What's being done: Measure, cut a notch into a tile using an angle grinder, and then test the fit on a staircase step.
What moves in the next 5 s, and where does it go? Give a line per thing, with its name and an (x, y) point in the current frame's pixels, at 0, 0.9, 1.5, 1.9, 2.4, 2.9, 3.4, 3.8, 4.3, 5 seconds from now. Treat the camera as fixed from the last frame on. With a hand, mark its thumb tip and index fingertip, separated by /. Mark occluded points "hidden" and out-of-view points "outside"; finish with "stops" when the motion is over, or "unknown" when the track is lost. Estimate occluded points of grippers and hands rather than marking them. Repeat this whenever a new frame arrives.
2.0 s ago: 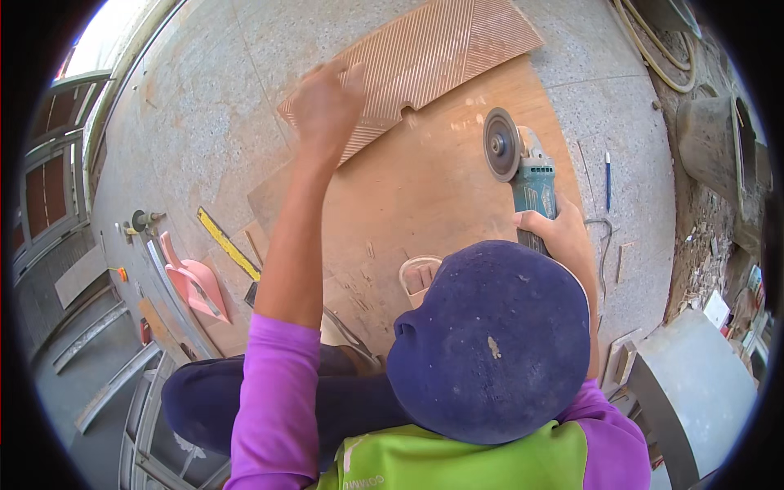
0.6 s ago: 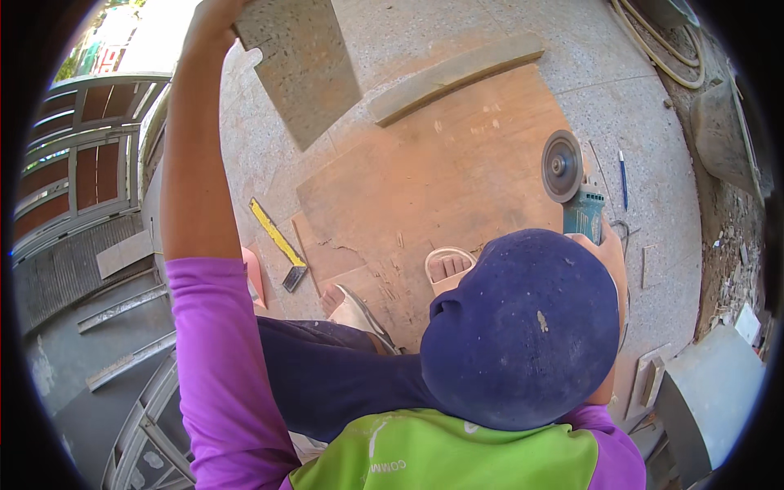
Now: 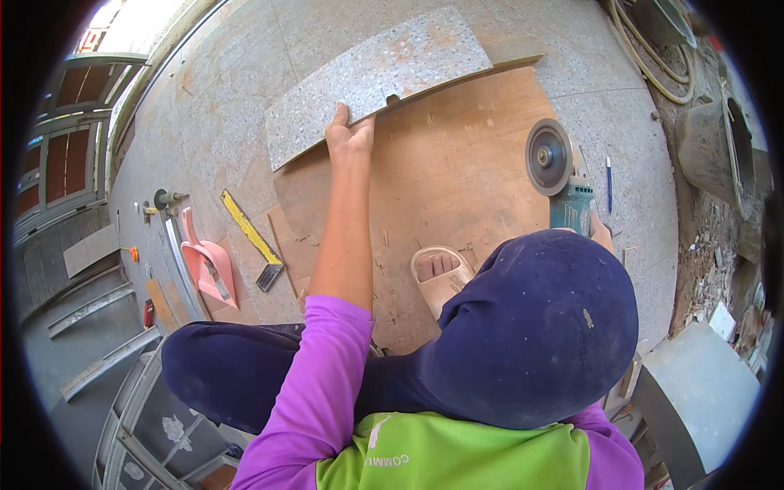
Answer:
speckled notched tile: (374, 76) (402, 89) (399, 91) (398, 92) (402, 89) (393, 90) (391, 90) stops
teal angle grinder: (568, 198) (502, 159) (487, 152) (484, 148) (485, 143) (475, 144) (473, 145) (472, 147) stops
left hand: (335, 102)/(340, 96) (399, 113)/(401, 112) (404, 119)/(406, 115) (397, 118)/(399, 116) (395, 118)/(398, 115) (391, 119)/(393, 115) (388, 119)/(390, 116) stops
right hand: (562, 229)/(569, 216) (492, 187)/(506, 183) (477, 179)/(494, 180) (474, 173)/(491, 173) (471, 171)/(491, 170) (466, 171)/(484, 168) (463, 172)/(481, 169) stops

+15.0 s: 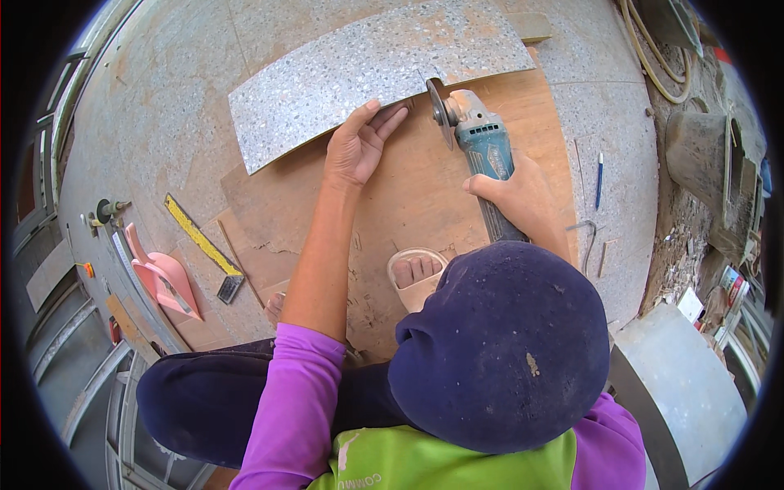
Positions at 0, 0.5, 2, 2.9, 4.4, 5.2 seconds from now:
speckled notched tile: (379, 69) (380, 69) (375, 65) (387, 63) (373, 72) (395, 66)
teal angle grinder: (485, 148) (487, 149) (559, 167) (564, 161) (485, 160) (483, 152)
left hand: (374, 105)/(377, 100) (374, 104)/(377, 102) (380, 103)/(384, 102) (547, 237)/(535, 218) (376, 108)/(383, 106) (366, 109)/(373, 108)
right hand: (478, 184)/(493, 182) (480, 185)/(497, 179) (552, 191)/(547, 180) (552, 175)/(552, 160) (472, 191)/(496, 171) (475, 182)/(493, 166)

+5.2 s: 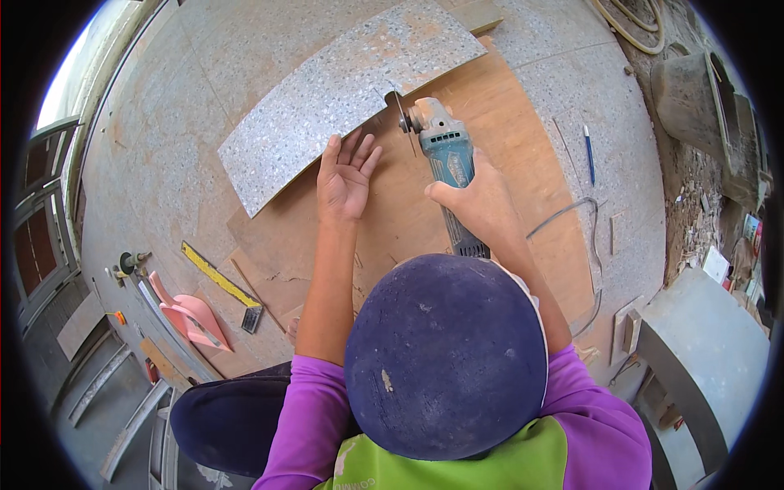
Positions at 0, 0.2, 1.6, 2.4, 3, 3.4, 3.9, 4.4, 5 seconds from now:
teal angle grinder: (447, 154) (447, 155) (450, 152) (451, 151) (453, 157) (452, 149) (471, 163) (527, 154) (531, 138)
left hand: (334, 139)/(342, 136) (332, 139)/(340, 136) (334, 137)/(341, 135) (333, 137)/(341, 134) (334, 136)/(341, 133) (335, 135)/(343, 133) (336, 134)/(343, 132) (396, 139)/(413, 154) (530, 216)/(517, 195)
right hand: (442, 186)/(462, 166) (442, 186)/(462, 169) (447, 183)/(464, 164) (448, 184)/(464, 164) (453, 190)/(469, 171) (452, 182)/(467, 160) (466, 198)/(484, 170) (516, 171)/(511, 160) (525, 139)/(523, 134)

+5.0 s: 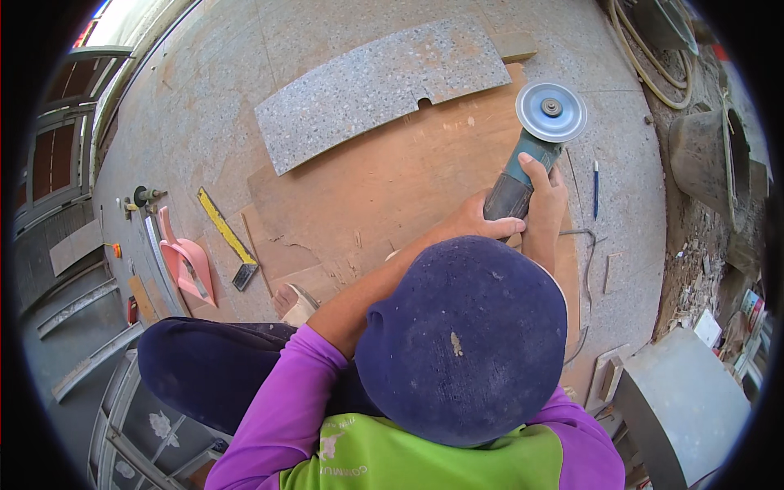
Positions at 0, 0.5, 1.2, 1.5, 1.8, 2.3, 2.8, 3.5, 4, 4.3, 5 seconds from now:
speckled notched tile: (380, 83) (380, 83) (380, 83) (380, 83) (380, 83) (374, 87) (334, 89) (72, 408) hidden hidden (41, 225)
teal angle grinder: (534, 157) (542, 175) (537, 177) (537, 180) (534, 169) (534, 169) (534, 169) hidden hidden hidden hidden
left hand: (521, 225)/(514, 209) (483, 224)/(466, 206) (249, 162)/(241, 167) (260, 148)/(253, 152) (263, 140)/(258, 146) (295, 117)/(292, 129) (241, 110)/(248, 118) (120, 405)/(129, 401) (58, 308)/(68, 298) (51, 285)/(64, 278) (57, 272)/(66, 268)
right hand: (528, 156)/(528, 154) (526, 183)/(538, 181) (522, 194)/(544, 176) (524, 193)/(542, 186) (536, 186)/(563, 183) (493, 42)/(518, 49) (484, 32)/(503, 46) unknown

